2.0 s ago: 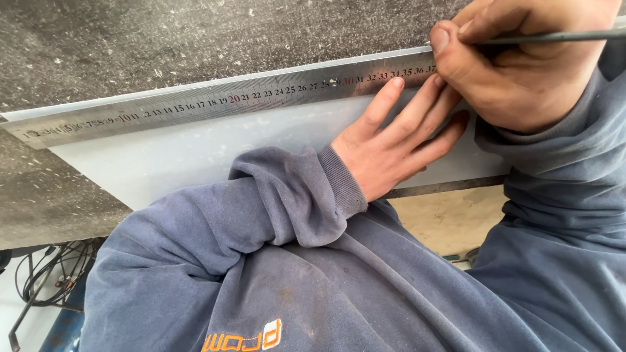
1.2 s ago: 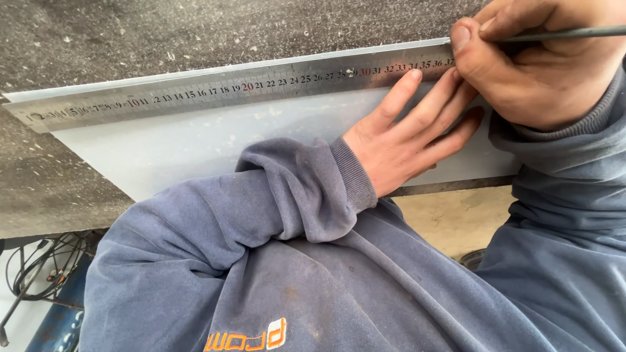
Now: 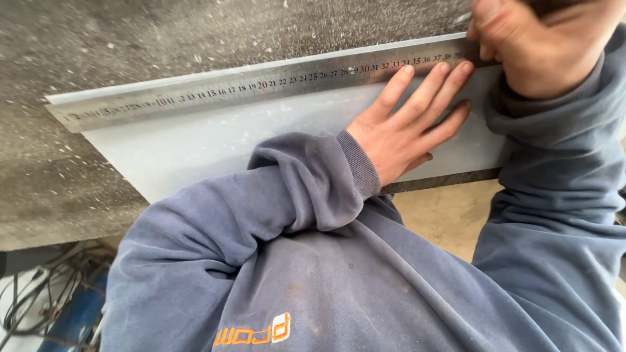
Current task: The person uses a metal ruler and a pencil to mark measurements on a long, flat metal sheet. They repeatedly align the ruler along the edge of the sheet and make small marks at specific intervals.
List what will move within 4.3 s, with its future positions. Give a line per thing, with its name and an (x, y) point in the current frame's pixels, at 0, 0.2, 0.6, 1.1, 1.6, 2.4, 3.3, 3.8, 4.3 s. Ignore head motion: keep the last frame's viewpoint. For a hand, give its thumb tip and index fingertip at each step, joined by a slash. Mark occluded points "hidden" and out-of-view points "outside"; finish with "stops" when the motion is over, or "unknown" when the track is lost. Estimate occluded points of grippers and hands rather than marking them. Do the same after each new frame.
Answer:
thin dark pencil-like metal scriber: hidden hidden (306, 69) (409, 13) (613, 15) (574, 43) (544, 39) (542, 45) (547, 54)
left hand: (428, 147)/(461, 100) (432, 151)/(473, 102) (435, 150)/(473, 112) (437, 164)/(479, 122) (422, 159)/(464, 111) (423, 138)/(453, 109) (415, 136)/(444, 107) stops
right hand: outside/(495, 11) outside/(542, 5) (296, 39)/(246, 28) (354, 55)/outside (493, 29)/(531, 13) (464, 35)/(502, 44) (475, 47)/(493, 50) (470, 49)/(496, 53) (461, 43)/(482, 64)

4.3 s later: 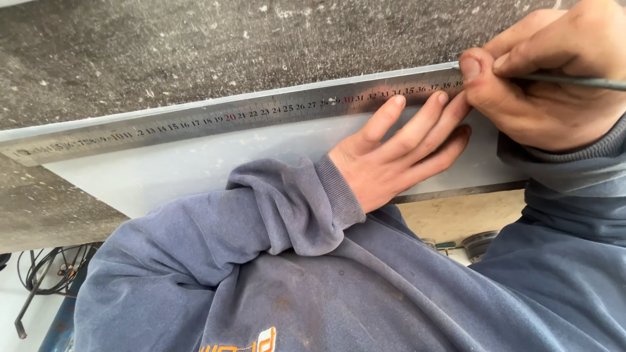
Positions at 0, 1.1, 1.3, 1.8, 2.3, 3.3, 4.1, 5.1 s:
thin dark pencil-like metal scriber: (572, 81) (563, 91) (575, 84) outside outside outside outside outside
left hand: (414, 159)/(445, 129) (413, 160)/(448, 131) (418, 160)/(450, 130) (432, 171)/(472, 129) (433, 170)/(471, 127) (429, 165)/(471, 124) stops
right hand: (468, 60)/(492, 85) (466, 67)/(488, 85) (470, 58)/(489, 84) (605, 19)/outside outside/(624, 13) (608, 6)/outside outside (582, 13)/(592, 19)

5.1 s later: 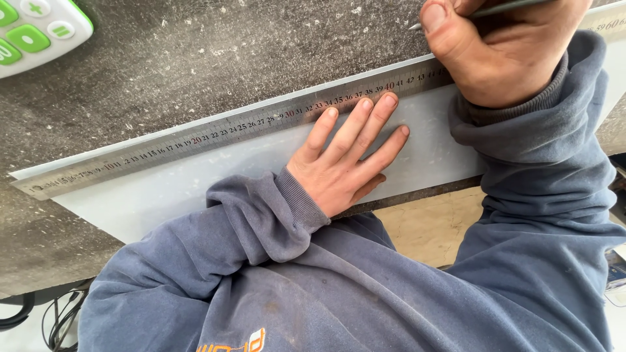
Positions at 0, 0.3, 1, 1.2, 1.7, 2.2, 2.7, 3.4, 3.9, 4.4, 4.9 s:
thin dark pencil-like metal scriber: (509, 7) (506, 10) (510, 9) (511, 10) (506, 4) (504, 10) (503, 15) outside (574, 52) (130, 126) outside
left hand: (378, 168)/(398, 125) (377, 169)/(399, 126) (375, 169)/(396, 125) (375, 170)/(396, 125) (376, 168)/(396, 125) (374, 171)/(396, 126) (375, 171)/(396, 127) (392, 179)/(421, 127) (398, 185)/(428, 132) (408, 176)/(434, 126) (402, 193)/(440, 142)
right hand: (451, 25)/(460, 29) (450, 29)/(459, 30) (451, 29)/(462, 34) (451, 29)/(462, 33) (453, 26)/(463, 30) (450, 28)/(460, 34) (433, 30)/(454, 29) (432, 9)/(467, 1) (455, 28)/(484, 4) (116, 99)/(37, 91) (587, 80)/outside

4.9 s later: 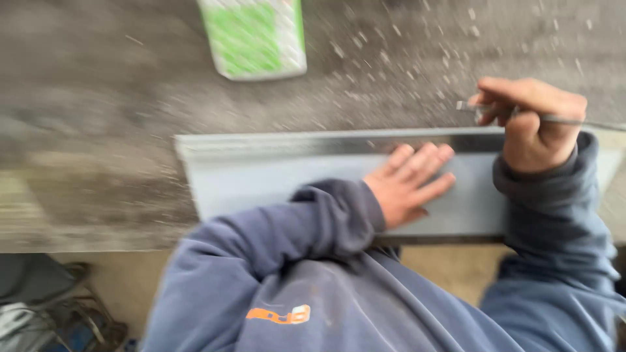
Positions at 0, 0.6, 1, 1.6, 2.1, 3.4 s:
thin dark pencil-like metal scriber: (533, 116) (487, 105) (492, 111) (484, 116) (480, 114) (490, 113)
left hand: (422, 214)/(452, 177) (404, 193)/(427, 160) (404, 187)/(423, 157) (403, 181)/(421, 157) stops
right hand: (514, 127)/(484, 91) (443, 101)/(467, 99) (431, 112)/(453, 113) (430, 113)/(452, 116) (431, 110)/(449, 112) (440, 111)/(461, 111)

